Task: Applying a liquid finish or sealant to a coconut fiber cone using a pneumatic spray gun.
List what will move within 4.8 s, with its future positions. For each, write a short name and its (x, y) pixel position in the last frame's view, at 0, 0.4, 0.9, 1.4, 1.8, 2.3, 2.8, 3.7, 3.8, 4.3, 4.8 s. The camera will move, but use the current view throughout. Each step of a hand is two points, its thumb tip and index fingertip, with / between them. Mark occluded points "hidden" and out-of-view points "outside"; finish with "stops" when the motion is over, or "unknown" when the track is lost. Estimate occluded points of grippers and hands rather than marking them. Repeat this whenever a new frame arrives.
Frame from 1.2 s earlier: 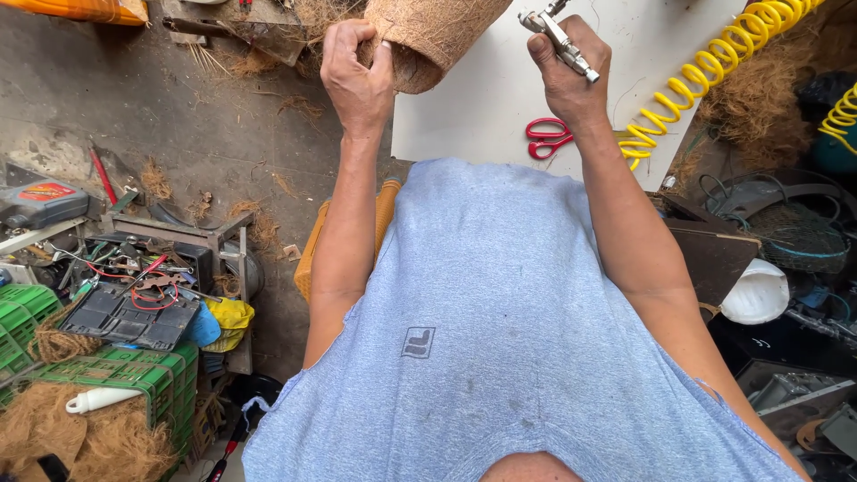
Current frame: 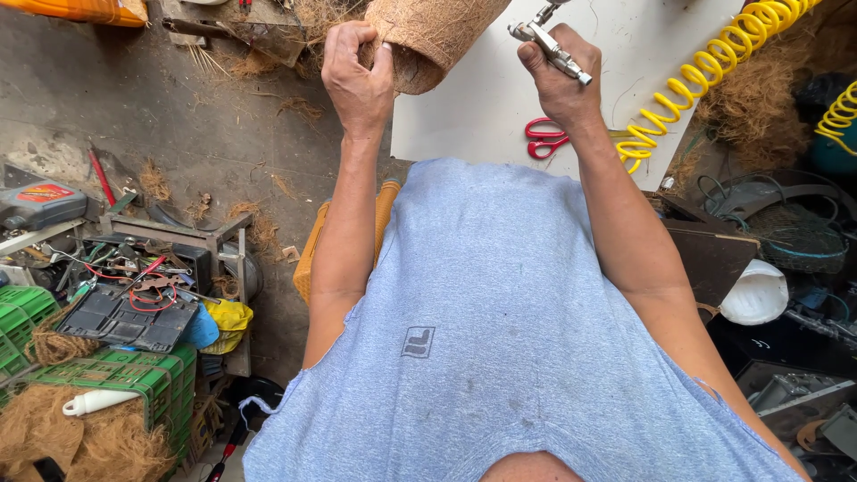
silver pneumatic spray gun: (550, 47) (545, 51) (567, 33) (590, 21) (562, 37) (532, 75) (515, 81) (519, 71) (515, 74) (531, 57) (545, 45)
left hand: (380, 43)/(377, 39) (380, 43)/(377, 37) (380, 46)/(378, 41) (385, 48)/(383, 43) (382, 42)/(380, 36) (359, 39)/(356, 17) (360, 36)/(357, 16) (360, 37)/(359, 19) stops
right hand: (522, 43)/(551, 64) (516, 52)/(547, 71) (539, 26)/(563, 48) (553, 9)/(584, 38) (534, 37)/(554, 55) (507, 83)/(523, 94) (487, 87)/(522, 101) (492, 76)/(529, 94) (488, 82)/(522, 97) (501, 57)/(536, 78) (516, 38)/(546, 64)

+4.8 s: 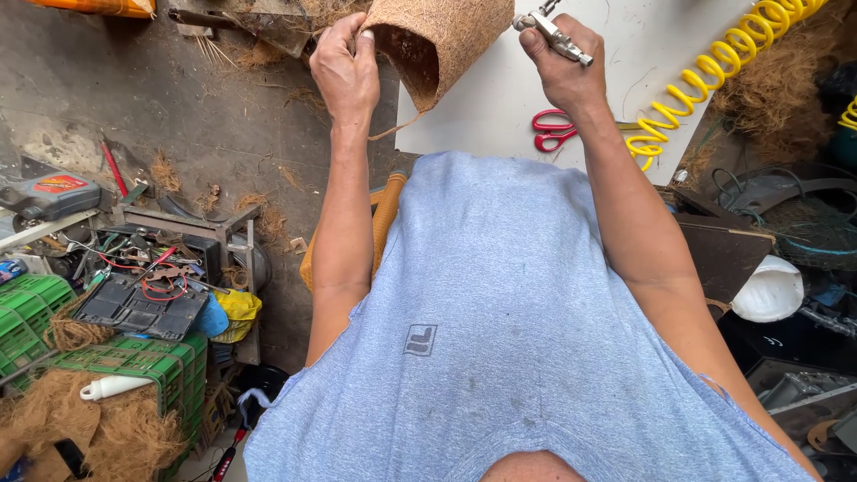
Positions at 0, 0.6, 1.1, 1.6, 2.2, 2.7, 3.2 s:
silver pneumatic spray gun: (552, 33) (560, 25) (564, 30) (538, 50) (549, 71) (545, 72) (568, 67)
left hand: (363, 32)/(362, 14) (363, 34)/(362, 14) (362, 32)/(362, 14) (362, 33)/(362, 14) (370, 42)/(377, 29) (373, 47)/(381, 37) (377, 41)/(382, 29)
right hand: (522, 27)/(553, 54) (531, 16)/(563, 43) (537, 21)/(558, 48) (514, 52)/(540, 71) (523, 78)/(533, 99) (514, 75)/(546, 97) (540, 75)/(549, 88)

